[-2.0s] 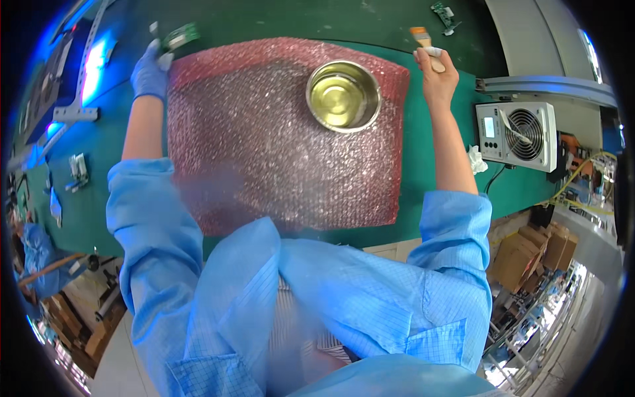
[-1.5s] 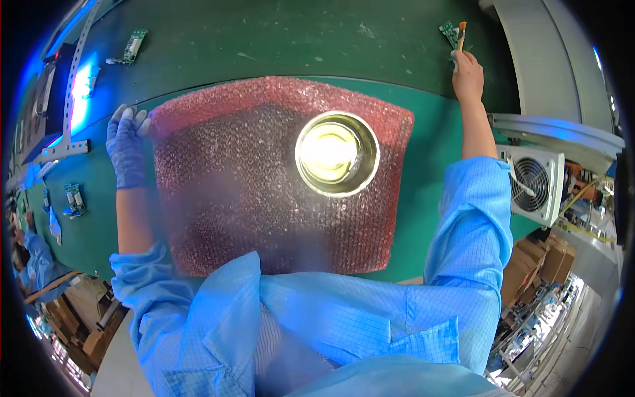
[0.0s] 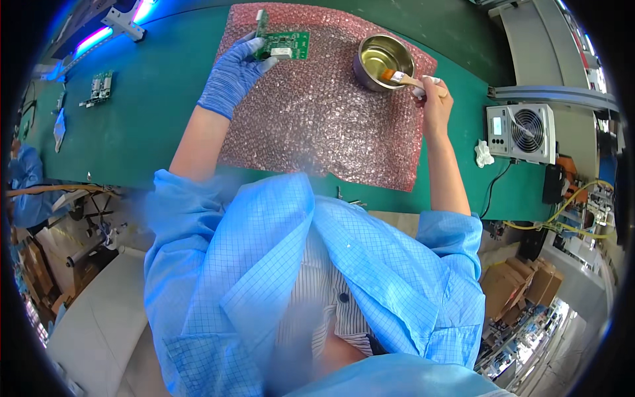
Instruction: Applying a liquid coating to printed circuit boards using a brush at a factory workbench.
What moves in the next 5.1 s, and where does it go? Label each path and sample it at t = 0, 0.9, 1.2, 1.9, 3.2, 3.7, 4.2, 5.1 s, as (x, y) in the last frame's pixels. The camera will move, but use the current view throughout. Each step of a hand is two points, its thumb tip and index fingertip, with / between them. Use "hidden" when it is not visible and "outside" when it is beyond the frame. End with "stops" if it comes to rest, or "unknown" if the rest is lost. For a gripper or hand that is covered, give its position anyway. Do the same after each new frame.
wooden-handled brush with orange bristles: (407, 80) (442, 77) (399, 64) (390, 87) (389, 72) (367, 77) (410, 64) (425, 62)
green circuit board: (284, 45) (330, 60) (340, 76) (333, 68) (337, 45) (333, 36) outside outside
left hand: (255, 39)/(261, 35) (309, 32)/(318, 34) (335, 38)/(341, 42) (330, 40)/(333, 38) (313, 30)/(315, 26) (311, 24)/(309, 17) outside (173, 52)/(165, 50)
right hand: (428, 77)/(422, 80) (464, 79)/(456, 78) (419, 71)/(411, 62) (401, 81)/(396, 80) (404, 76)/(400, 75) (380, 73)/(377, 75) (433, 85)/(429, 78) (447, 78)/(439, 75)

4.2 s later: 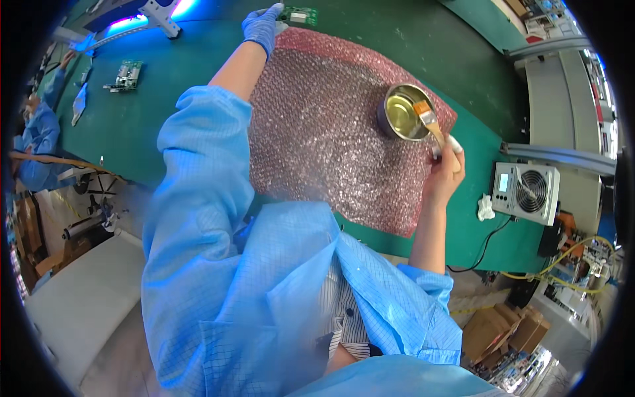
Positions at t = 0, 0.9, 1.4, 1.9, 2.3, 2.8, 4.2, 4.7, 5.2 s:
wooden-handled brush with orange bristles: (432, 124) (446, 119) (433, 110) (435, 115) stops
green circuit board: (299, 17) outside stops
left hand: (279, 8)/(274, 9) (205, 58)/(197, 54) (204, 58)/(197, 55) (208, 59)/(202, 57) (210, 60)/(205, 59) (220, 50)/(219, 45) (184, 60)/(181, 57) (185, 57)/(174, 59) (184, 57)/(173, 58)
right hand: (449, 143)/(446, 134) (464, 134)/(457, 130) (451, 127)/(444, 129) (465, 173)/(471, 171) (462, 170)/(467, 169) (465, 183)/(463, 161) (458, 181)/(461, 175) (471, 163)/(478, 166) (469, 159)/(475, 164)

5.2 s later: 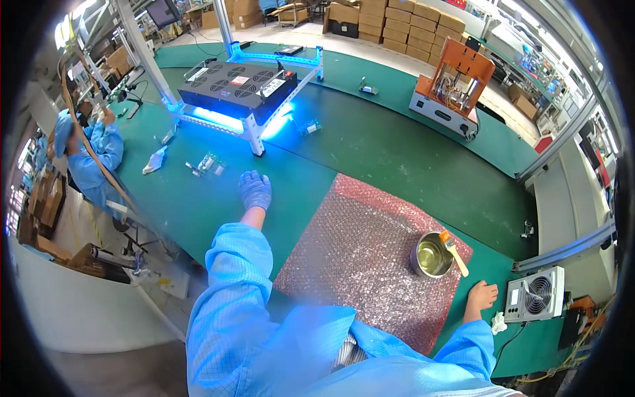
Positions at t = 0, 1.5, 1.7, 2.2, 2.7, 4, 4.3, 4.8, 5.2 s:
right hand: (485, 284)/(491, 287) (485, 285)/(491, 288) (484, 286)/(491, 289) (496, 293)/(504, 283) outside outside outside (477, 371)/(509, 350) (479, 312)/(485, 309)

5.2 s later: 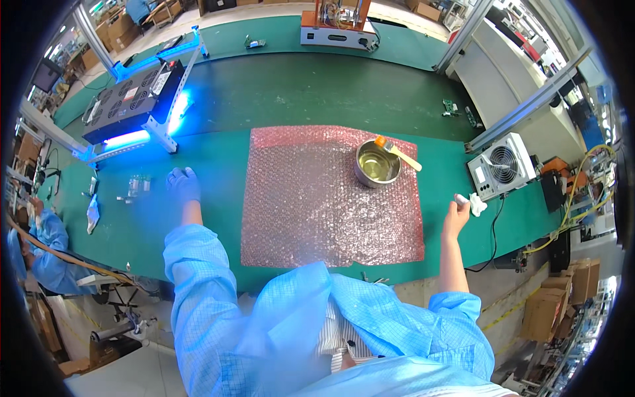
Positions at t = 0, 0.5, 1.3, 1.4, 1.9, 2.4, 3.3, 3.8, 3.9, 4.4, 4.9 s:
right hand: (451, 201)/(456, 196) (438, 187)/(449, 183) stops

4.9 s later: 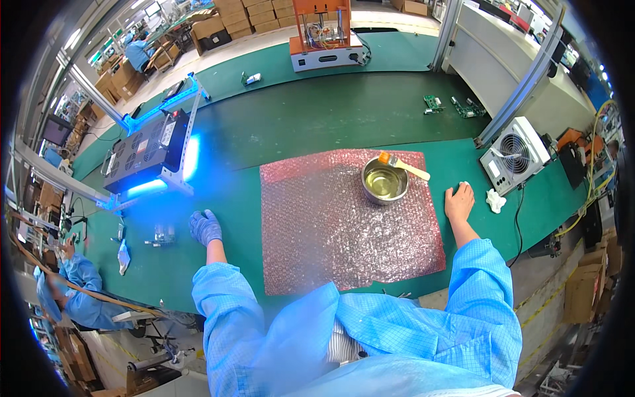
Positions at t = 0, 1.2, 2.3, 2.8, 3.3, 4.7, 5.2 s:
green circuit board: (432, 103) (432, 103) (432, 103) (432, 103) (432, 103) (409, 85) (326, 150)
left hand: (207, 210)/(198, 213) (207, 211)/(197, 214) (207, 211)/(197, 213) (207, 211)/(197, 214) (207, 211)/(198, 214) (259, 166)/(248, 155) (332, 168)/(319, 143)
right hand: (453, 189)/(462, 184) (452, 189)/(462, 184) (453, 189)/(462, 185) (453, 189)/(462, 184) (453, 189)/(462, 184) (402, 113)/(401, 109) (332, 140)/(334, 139)

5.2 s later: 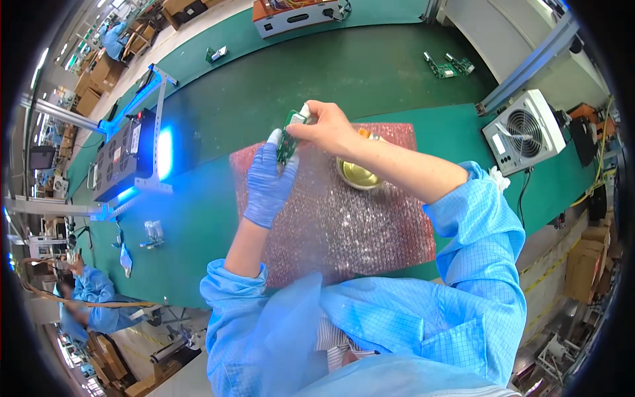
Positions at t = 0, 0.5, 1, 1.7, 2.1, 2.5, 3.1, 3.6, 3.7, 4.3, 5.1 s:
wooden-handled brush with orange bristles: (369, 135) (369, 135) (388, 142) (385, 163) (409, 163) (367, 186) (349, 203) (340, 208) (336, 210) (340, 222) (344, 206)
green circuit board: (290, 137) (259, 212) (285, 235) (293, 233) (302, 235) (297, 257) (290, 261) (294, 258) (293, 259) (289, 253) (287, 230)
left hand: (298, 158)/(279, 132) (241, 207)/(243, 197) (269, 214)/(273, 203) (282, 206)/(286, 195) (294, 192)/(298, 180) (309, 184)/(319, 174) (305, 189)/(314, 175) (309, 187)/(313, 174) (308, 187)/(312, 175) (300, 188)/(304, 175) (284, 182)/(285, 166)
right hand: (290, 129)/(296, 125) (406, 178)/(408, 180) (408, 130)/(403, 133) (398, 148)/(395, 146) (432, 142)/(427, 140) (392, 171)/(386, 162) (364, 190)/(364, 185) (356, 198)/(355, 191) (346, 203)/(345, 195) (352, 210)/(350, 203) (357, 196)/(357, 191)

